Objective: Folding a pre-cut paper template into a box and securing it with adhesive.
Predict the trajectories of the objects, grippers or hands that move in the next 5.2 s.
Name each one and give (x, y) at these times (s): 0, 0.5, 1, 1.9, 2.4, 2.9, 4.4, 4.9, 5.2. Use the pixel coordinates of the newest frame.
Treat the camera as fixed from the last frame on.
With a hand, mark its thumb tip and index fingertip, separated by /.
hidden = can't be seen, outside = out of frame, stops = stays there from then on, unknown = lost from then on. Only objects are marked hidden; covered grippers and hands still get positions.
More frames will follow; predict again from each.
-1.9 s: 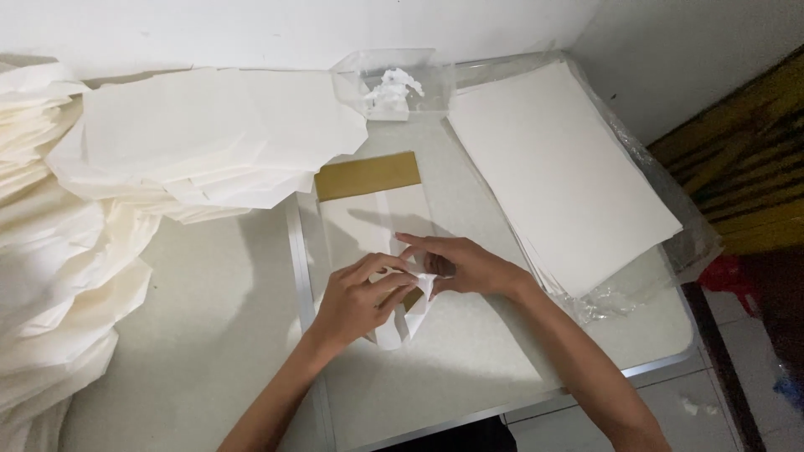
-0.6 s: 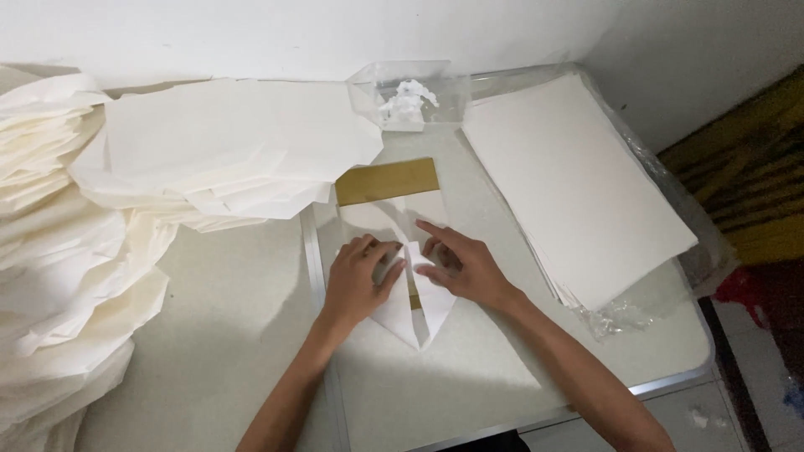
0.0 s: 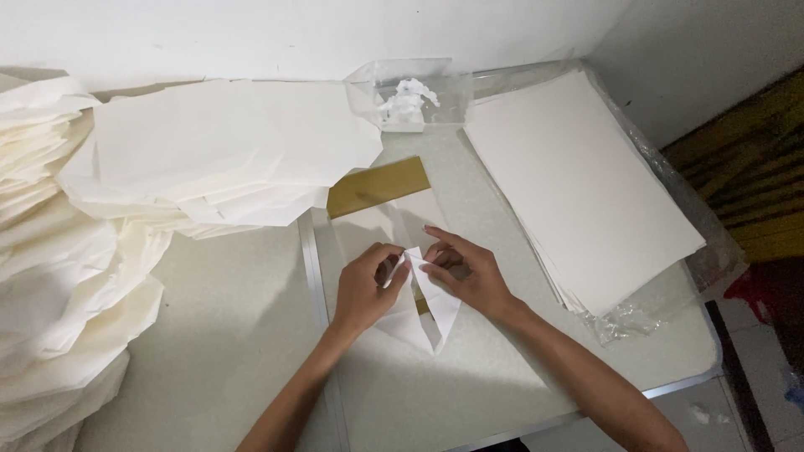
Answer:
left hand: (408, 263)/(406, 258) (415, 270)/(412, 258) (400, 277)/(406, 258) (399, 263)/(409, 243) (405, 262)/(402, 256) (405, 262)/(400, 265) (416, 274)/(405, 261) (414, 270)/(404, 260) (409, 263)/(404, 265)
right hand: (427, 271)/(424, 228) (428, 273)/(422, 234) (427, 276)/(424, 232) (418, 264)/(421, 219) (422, 257)/(408, 229) (385, 134)/(404, 104) (432, 261)/(414, 258) (429, 265)/(423, 239) (430, 271)/(418, 252)

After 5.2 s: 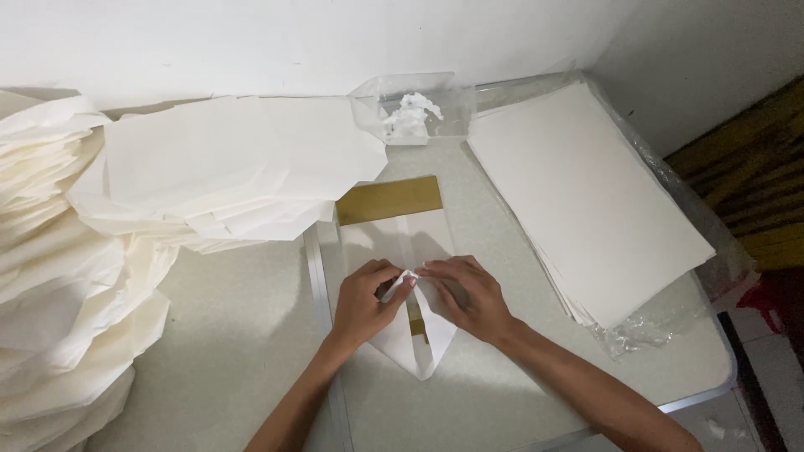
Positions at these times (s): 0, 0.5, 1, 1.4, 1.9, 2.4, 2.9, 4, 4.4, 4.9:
left hand: (414, 277)/(409, 278) (414, 277)/(410, 277) (412, 276)/(410, 276) (405, 274)/(407, 286) (407, 277)/(409, 270) (407, 273)/(403, 257) (366, 331)/(382, 249) (361, 336)/(356, 313) (357, 338)/(352, 315) (373, 325)/(362, 313)
right hand: (436, 285)/(423, 265) (426, 285)/(418, 267) (418, 283)/(420, 244) (417, 283)/(418, 246) (419, 285)/(414, 246) (431, 299)/(424, 253) (420, 288)/(422, 238) (453, 305)/(428, 255) (458, 299)/(440, 236) (440, 309)/(423, 253)

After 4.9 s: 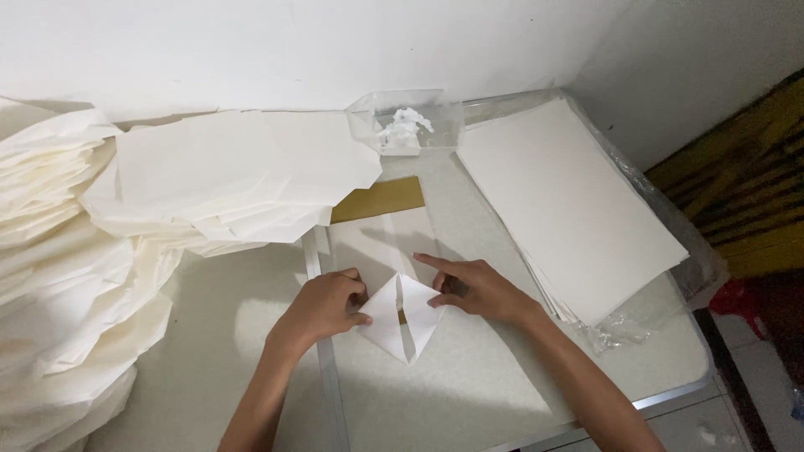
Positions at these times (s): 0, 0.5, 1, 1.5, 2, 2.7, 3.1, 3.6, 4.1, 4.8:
left hand: (369, 324)/(358, 313) (390, 309)/(378, 255) (395, 286)/(383, 256) (392, 277)/(377, 255) (386, 262)/(375, 254) (379, 255)/(376, 257) (390, 275)/(401, 268) (384, 269)/(398, 258) (386, 265)/(382, 236) (396, 273)/(403, 265)
right hand: (433, 307)/(416, 255) (421, 295)/(416, 244) (415, 285)/(415, 242) (406, 331)/(403, 251) (409, 357)/(401, 260) (410, 276)/(406, 248) (413, 267)/(409, 246) (426, 253)/(414, 222) (426, 256)/(409, 227) (410, 277)/(413, 223)

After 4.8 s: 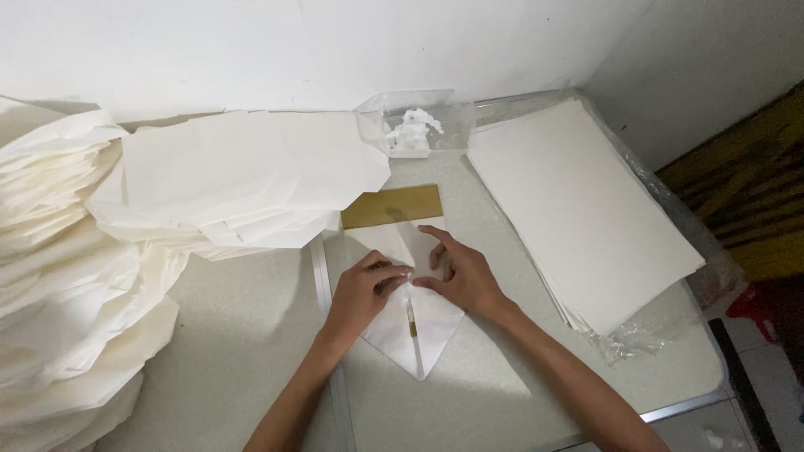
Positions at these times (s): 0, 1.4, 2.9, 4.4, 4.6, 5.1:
left hand: (405, 279)/(412, 270) (403, 294)/(408, 258) (397, 280)/(393, 242) (395, 277)/(398, 241) (397, 300)/(390, 227) (400, 295)/(400, 234)
right hand: (419, 283)/(422, 228) (415, 292)/(424, 229) (423, 289)/(422, 233) (423, 289)/(419, 245) stops

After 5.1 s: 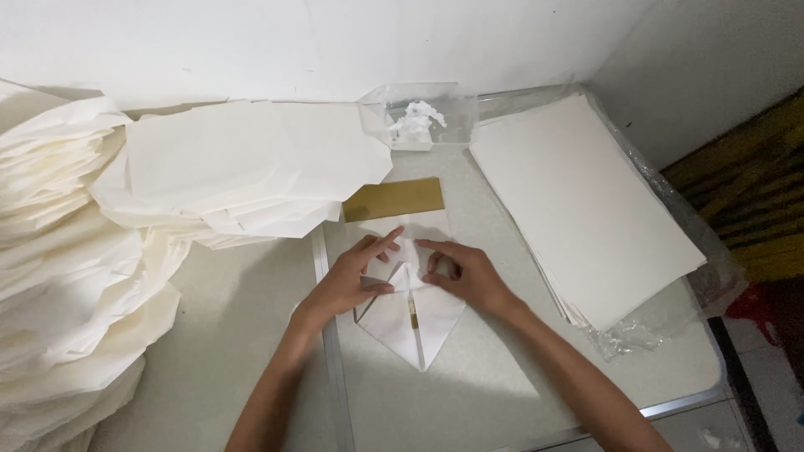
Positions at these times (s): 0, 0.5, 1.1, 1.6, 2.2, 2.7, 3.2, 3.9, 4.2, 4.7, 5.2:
left hand: (399, 288)/(400, 228) (399, 290)/(395, 233) (403, 270)/(403, 243) (386, 290)/(393, 238) (391, 280)/(392, 228) (398, 265)/(387, 222) (383, 294)/(394, 234) (393, 279)/(394, 221) (397, 266)/(406, 228) (408, 284)/(416, 282) (390, 267)/(407, 251)
right hand: (425, 279)/(419, 241) (428, 280)/(418, 244) (424, 280)/(417, 249) (423, 281)/(417, 250) (423, 281)/(417, 251) (423, 282)/(417, 249) (423, 282)/(418, 246) (423, 281)/(417, 245) (420, 281)/(419, 243) (431, 285)/(422, 234) (444, 302)/(422, 252)

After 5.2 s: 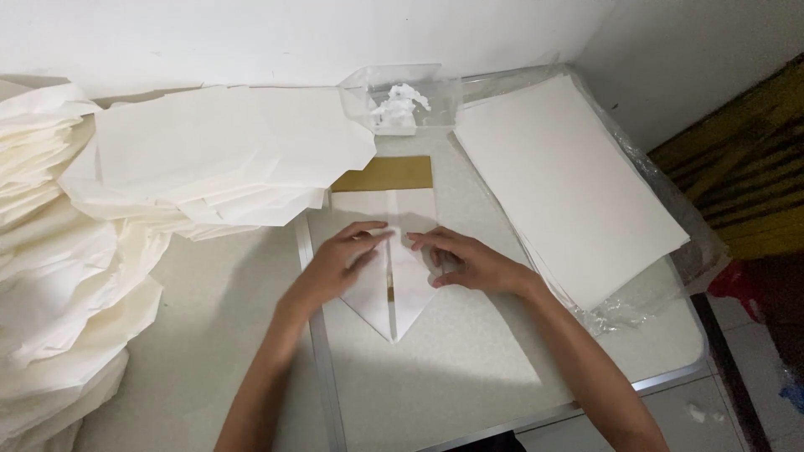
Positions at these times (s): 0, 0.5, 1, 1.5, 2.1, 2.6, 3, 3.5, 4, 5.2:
white paper folded around a tan cardboard template: (387, 241) (388, 229) (388, 227) (390, 226) (395, 226) stops
left hand: (376, 251)/(394, 235) (385, 275)/(392, 240) (396, 267)/(406, 242) (382, 258)/(399, 236) (388, 285)/(396, 230) (353, 286)/(370, 226) (374, 278)/(389, 232) (387, 281)/(421, 263) (386, 277)/(419, 261) (392, 266)/(404, 234)
right hand: (432, 285)/(409, 236) (420, 271)/(412, 221) (403, 301)/(399, 227) (400, 326)/(396, 236) (390, 281)/(405, 211) (394, 277)/(413, 207) (428, 260)/(422, 207) (447, 264)/(425, 212) (458, 260)/(433, 210) (415, 292)/(415, 215)

